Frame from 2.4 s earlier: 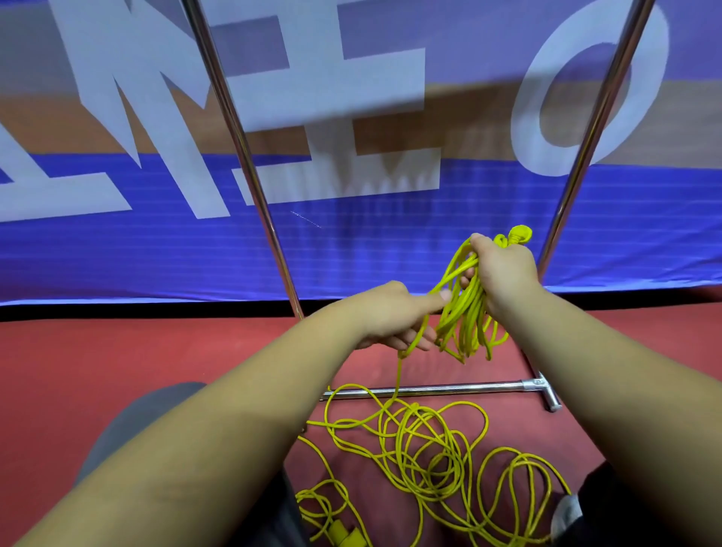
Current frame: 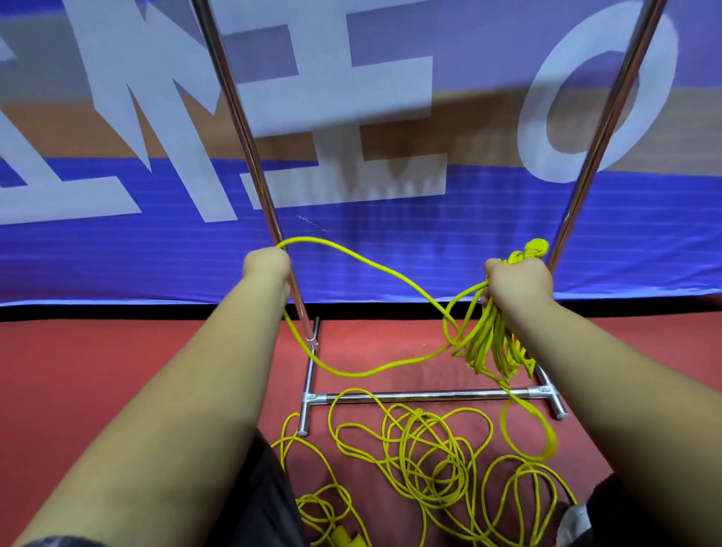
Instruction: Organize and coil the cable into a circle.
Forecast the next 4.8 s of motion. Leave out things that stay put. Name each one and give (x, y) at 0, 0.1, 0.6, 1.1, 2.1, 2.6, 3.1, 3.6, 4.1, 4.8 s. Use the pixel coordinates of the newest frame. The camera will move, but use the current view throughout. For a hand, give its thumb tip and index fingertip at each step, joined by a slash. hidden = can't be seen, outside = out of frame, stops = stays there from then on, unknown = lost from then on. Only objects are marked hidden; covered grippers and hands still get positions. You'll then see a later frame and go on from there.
yellow cable with plug: (494, 321) (492, 323) (482, 319) (495, 325) (484, 323) (494, 323) (493, 321) (473, 320) (468, 321) (463, 317)
left hand: (282, 254)/(280, 256) (303, 280)/(284, 277) (444, 342)/(424, 339) (296, 230)/(308, 223) (423, 314)/(425, 316) (389, 263)/(395, 258) (324, 241)/(330, 239) (391, 307)/(400, 288) (386, 298)/(421, 283) (408, 314)/(424, 286)
right hand: (488, 267)/(492, 278) (489, 267)/(491, 278) (484, 266)/(482, 280) (495, 267)/(493, 282) (487, 265)/(488, 276) (504, 260)/(507, 268) (503, 259)/(506, 268) (485, 265)/(488, 272) (459, 266)/(461, 276) (452, 266)/(452, 278)

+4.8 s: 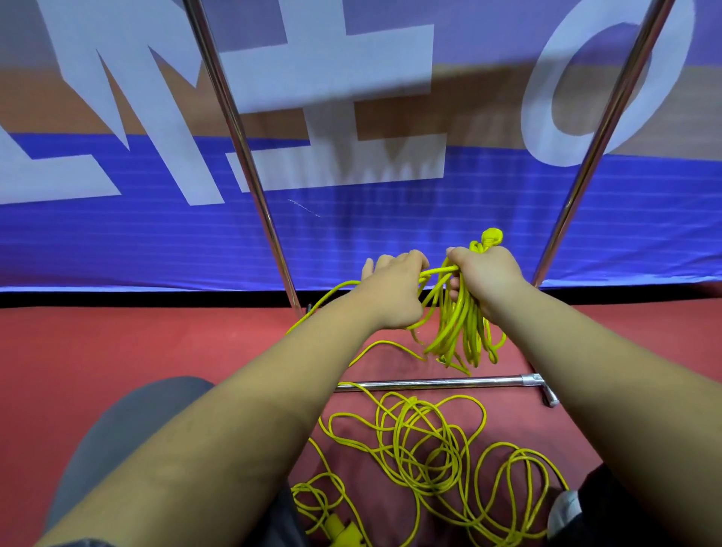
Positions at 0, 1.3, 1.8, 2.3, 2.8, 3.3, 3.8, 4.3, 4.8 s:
yellow cable with plug: (463, 307) (465, 288) (482, 278) (475, 288) (458, 307) (448, 311) (459, 298) (458, 277) (465, 293)
left hand: (405, 304)/(422, 274) (443, 352)/(437, 343) (408, 261)/(421, 265) (389, 246)/(394, 255) (418, 264)/(416, 266) (428, 266)/(416, 268) (394, 391)/(412, 362) (342, 393)/(352, 394) (388, 260)/(389, 264)
right hand: (451, 253)/(451, 266) (456, 210)/(459, 226) (489, 189)/(486, 214) (456, 228)/(462, 235) (424, 247)/(436, 266) (426, 261)/(425, 269) (455, 235)/(456, 241) (486, 189)/(480, 217) (443, 244)/(463, 252)

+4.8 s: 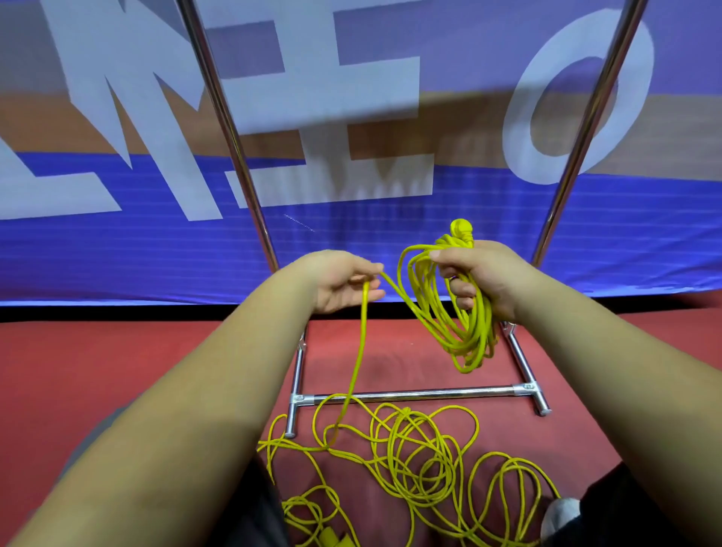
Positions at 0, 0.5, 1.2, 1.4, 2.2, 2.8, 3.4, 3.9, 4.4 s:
yellow cable with plug: (451, 302) (437, 314) (418, 334) (428, 326) (459, 274) (459, 301) (443, 329) (443, 316) (463, 296)
left hand: (379, 272)/(380, 275) (394, 255)/(386, 269) (371, 268)/(377, 272) (365, 290)/(370, 295) unknown
right hand: (429, 256)/(448, 263) (428, 278)/(427, 280) (417, 300)/(402, 299) (413, 281)/(412, 289) (483, 200)/(487, 216) (444, 244)/(452, 255) (414, 267)/(417, 283) (429, 253)/(433, 262) (464, 236)/(470, 245)

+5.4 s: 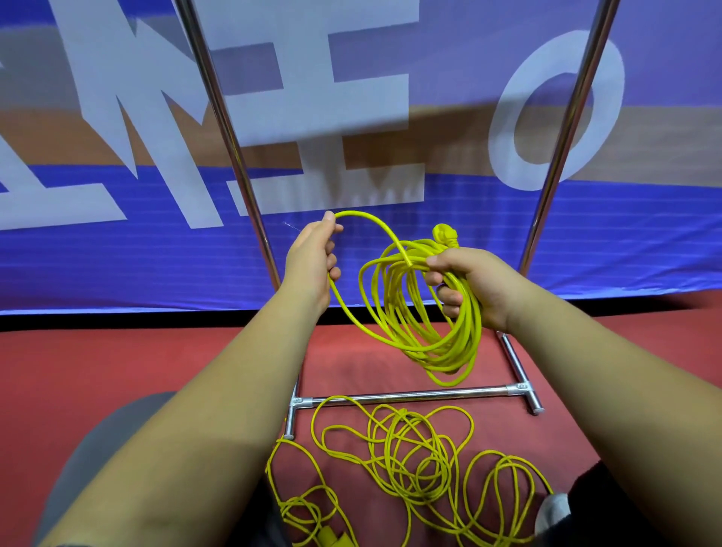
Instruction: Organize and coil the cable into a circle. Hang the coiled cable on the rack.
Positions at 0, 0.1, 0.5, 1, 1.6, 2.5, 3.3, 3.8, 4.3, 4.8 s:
yellow cable with plug: (423, 307) (422, 308) (421, 311) (420, 329) (409, 322) (411, 318) (418, 332) (421, 316) (422, 310) (412, 290)
left hand: (327, 215)/(338, 230) (315, 211)/(327, 228) (326, 223)/(325, 242) (354, 255)/(352, 263) (363, 243)/(369, 253) (360, 252)/(371, 254) (406, 271)/(402, 276) (402, 257)/(393, 263) (403, 299)/(406, 204) (381, 257)/(407, 212)
right hand: (425, 263)/(435, 275) (422, 265)/(434, 279) (422, 272)/(435, 284) (408, 300)/(424, 306) (401, 260)/(411, 297) (404, 267)/(421, 291) (401, 285)/(417, 307) (405, 270)/(410, 281) (408, 246)/(409, 267) (416, 208)/(417, 248)

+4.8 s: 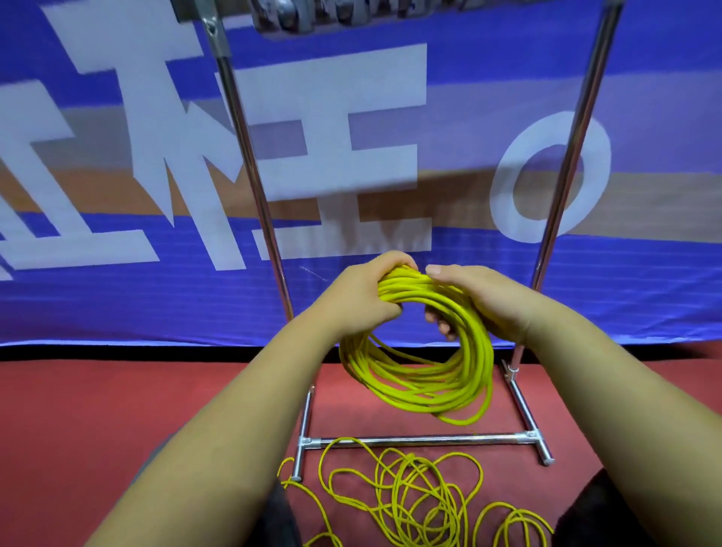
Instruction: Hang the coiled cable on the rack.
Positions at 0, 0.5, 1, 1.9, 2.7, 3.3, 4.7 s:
yellow cable with plug: (417, 342) (384, 266) (318, 124) (317, 91) stops
left hand: (390, 310)/(414, 271) (343, 225)/(352, 188) (246, 26)/(242, 4) outside outside outside outside
right hand: (421, 272)/(422, 304) (422, 235)/(420, 223) (365, 37)/(354, 12) outside outside outside outside

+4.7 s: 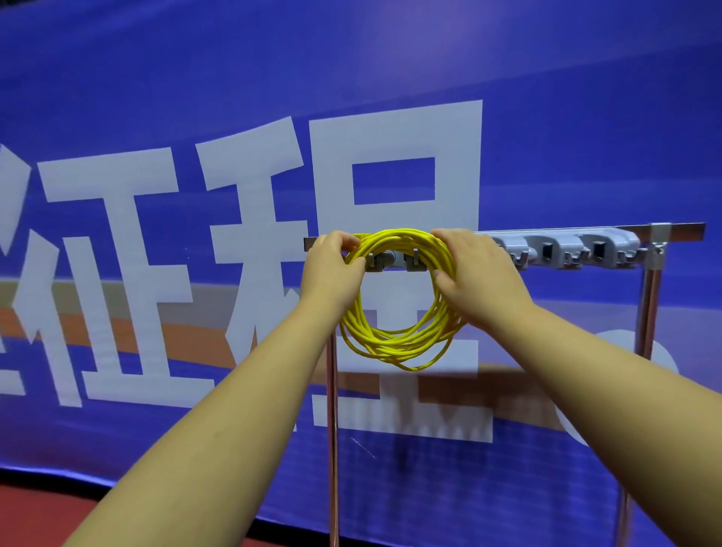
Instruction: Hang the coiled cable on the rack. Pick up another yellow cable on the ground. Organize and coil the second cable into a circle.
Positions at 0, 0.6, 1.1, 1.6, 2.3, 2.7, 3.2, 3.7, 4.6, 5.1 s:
yellow cable with plug: (400, 298) (400, 293) (392, 338) stops
left hand: (360, 252)/(358, 240) (351, 332)/(348, 314) outside outside outside outside outside outside (429, 488)/(426, 494) (422, 507)/outside
right hand: (435, 269)/(433, 235) (453, 321)/(460, 276) outside outside outside outside outside outside outside outside

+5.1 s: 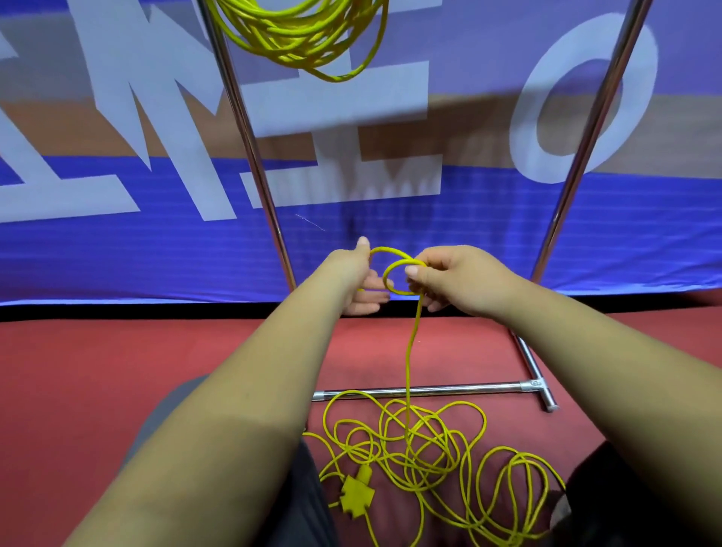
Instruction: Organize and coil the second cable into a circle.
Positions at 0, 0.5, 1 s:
left hand: (362, 240)/(376, 274) (427, 250)/(428, 240) (382, 258)/(389, 264)
right hand: (408, 269)/(412, 283) (439, 276)/(439, 277) (469, 237)/(455, 236)

